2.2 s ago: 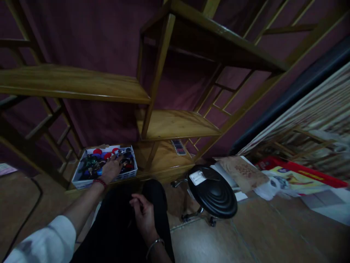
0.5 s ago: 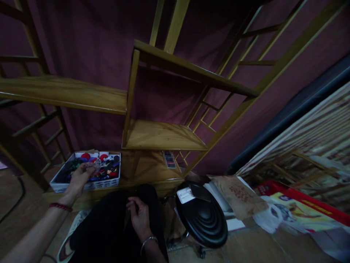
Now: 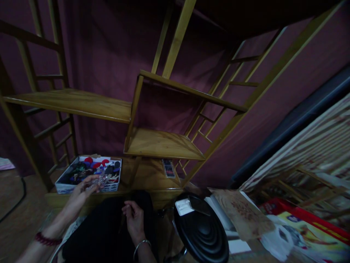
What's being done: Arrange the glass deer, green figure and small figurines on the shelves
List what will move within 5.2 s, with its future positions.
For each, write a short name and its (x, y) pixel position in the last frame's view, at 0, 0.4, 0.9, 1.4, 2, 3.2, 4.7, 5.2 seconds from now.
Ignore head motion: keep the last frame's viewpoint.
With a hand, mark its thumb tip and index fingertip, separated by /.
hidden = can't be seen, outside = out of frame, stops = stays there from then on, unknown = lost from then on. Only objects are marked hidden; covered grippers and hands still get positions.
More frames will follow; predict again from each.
clear glass deer figurine: (100, 180) (125, 198) (151, 209) (159, 212) (168, 197) (159, 182) (109, 181) (119, 192)
left hand: (102, 181)/(101, 176) (127, 200)/(128, 190) (148, 209)/(156, 200) (151, 213)/(168, 206) (155, 202)/(174, 188) (157, 183)/(159, 177) (110, 176)/(110, 174) (116, 189)/(115, 187)
right hand: (128, 204)/(124, 204) (142, 205)/(138, 200) (169, 215)/(156, 209) (168, 216)/(161, 209) (175, 200)/(168, 192) (166, 192)/(161, 181) (110, 181)/(108, 178) (121, 192)/(120, 187)

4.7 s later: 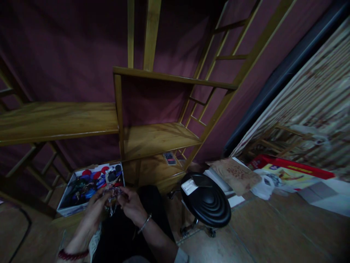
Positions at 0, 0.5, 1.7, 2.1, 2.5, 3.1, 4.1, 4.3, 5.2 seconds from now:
clear glass deer figurine: (114, 196) (127, 205) (137, 203) (139, 197) (148, 197) (144, 206) (160, 206) (156, 202) (164, 192)
left hand: (114, 191)/(113, 186) (124, 203)/(123, 200) (137, 209)/(136, 197) (141, 204)/(138, 195) (151, 207)/(147, 195) (145, 217)/(145, 202) (160, 217)/(161, 200) (155, 211)/(156, 194) (163, 198)/(164, 186)
right hand: (115, 195)/(112, 192) (130, 205)/(127, 198) (145, 200)/(142, 193) (148, 202)/(145, 197) (155, 207)/(152, 206) (150, 218)/(145, 221) (165, 217)/(156, 219) (162, 212)/(153, 213) (167, 202)/(160, 204)

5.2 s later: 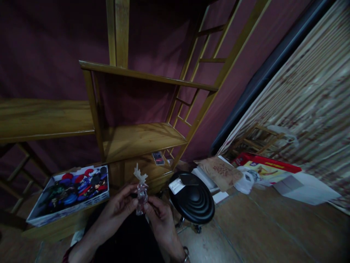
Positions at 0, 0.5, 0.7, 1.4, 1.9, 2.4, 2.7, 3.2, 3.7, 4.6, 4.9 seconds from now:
clear glass deer figurine: (142, 194) (142, 191) (142, 190) (146, 186) (146, 184) (149, 184) (151, 183) (150, 183) (148, 181) (153, 181) (155, 181)
left hand: (139, 200)/(142, 187) (141, 195)/(140, 181) (140, 195)/(140, 183) (143, 194)/(142, 182) (144, 190)/(142, 178) (144, 190)/(143, 179) (146, 190)/(146, 178) (145, 189)/(146, 177) (144, 186)/(145, 174) (150, 185)/(150, 174) (152, 184)/(152, 173)
right hand: (144, 204)/(138, 206) (147, 199)/(140, 205) (147, 198)/(141, 205) (151, 196)/(151, 193) (158, 197)/(150, 200) (154, 197)/(151, 195) (156, 196)/(151, 198) (156, 197)/(150, 202) (157, 198)/(149, 196) (155, 192)/(151, 187) (158, 190)/(153, 185)

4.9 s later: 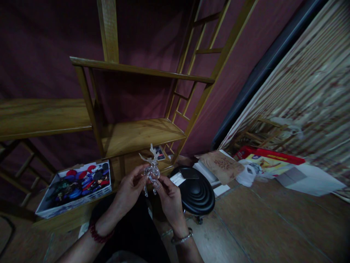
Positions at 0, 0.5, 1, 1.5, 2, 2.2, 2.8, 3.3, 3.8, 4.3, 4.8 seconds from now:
clear glass deer figurine: (153, 172) (154, 171) (158, 170) (163, 166) (162, 162) (161, 162) (158, 158) (158, 155) (162, 150) (180, 139) (199, 124)
left hand: (149, 176)/(150, 166) (149, 175)/(150, 165) (150, 176)/(152, 167) (153, 173)/(155, 164) (155, 168)/(154, 164) (155, 168)/(155, 164) (159, 170)/(157, 161) (160, 166)/(158, 157) (163, 162)/(163, 151) (177, 151)/(181, 137) (192, 140)/(198, 123)
right hand: (155, 181)/(151, 177) (155, 181)/(152, 176) (158, 179)/(155, 175) (164, 175)/(160, 173) (164, 172)/(160, 170) (163, 173)/(159, 170) (161, 171)/(159, 169) (162, 167)/(159, 165) (165, 163)/(163, 160) (182, 152)/(179, 149) (203, 138)/(195, 134)

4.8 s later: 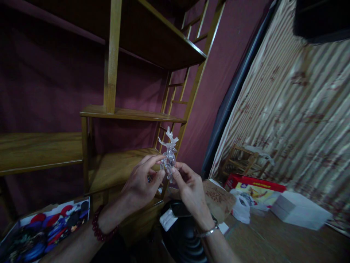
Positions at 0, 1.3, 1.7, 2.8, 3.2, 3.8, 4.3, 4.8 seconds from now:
clear glass deer figurine: (168, 158) (184, 104) (176, 95) (166, 99) (163, 100) (164, 101) stops
left hand: (163, 171)/(168, 157) (177, 120)/(181, 113) (173, 109)/(175, 103) (167, 106)/(169, 104) (164, 106)/(166, 104) (166, 108)/(169, 106) (166, 110)/(167, 108) (166, 111)/(169, 107)
right hand: (171, 169)/(168, 166) (182, 112)/(180, 115) (176, 100)/(175, 105) (166, 105)/(166, 107) (163, 106)/(164, 108) unknown

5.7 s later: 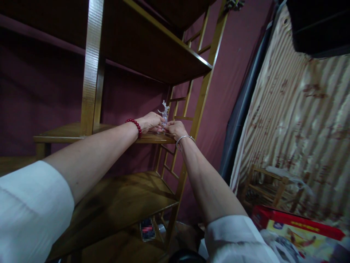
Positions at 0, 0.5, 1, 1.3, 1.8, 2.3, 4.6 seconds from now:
clear glass deer figurine: (164, 119) (164, 120) (164, 120) (165, 119) (164, 120) (164, 119) (154, 120)

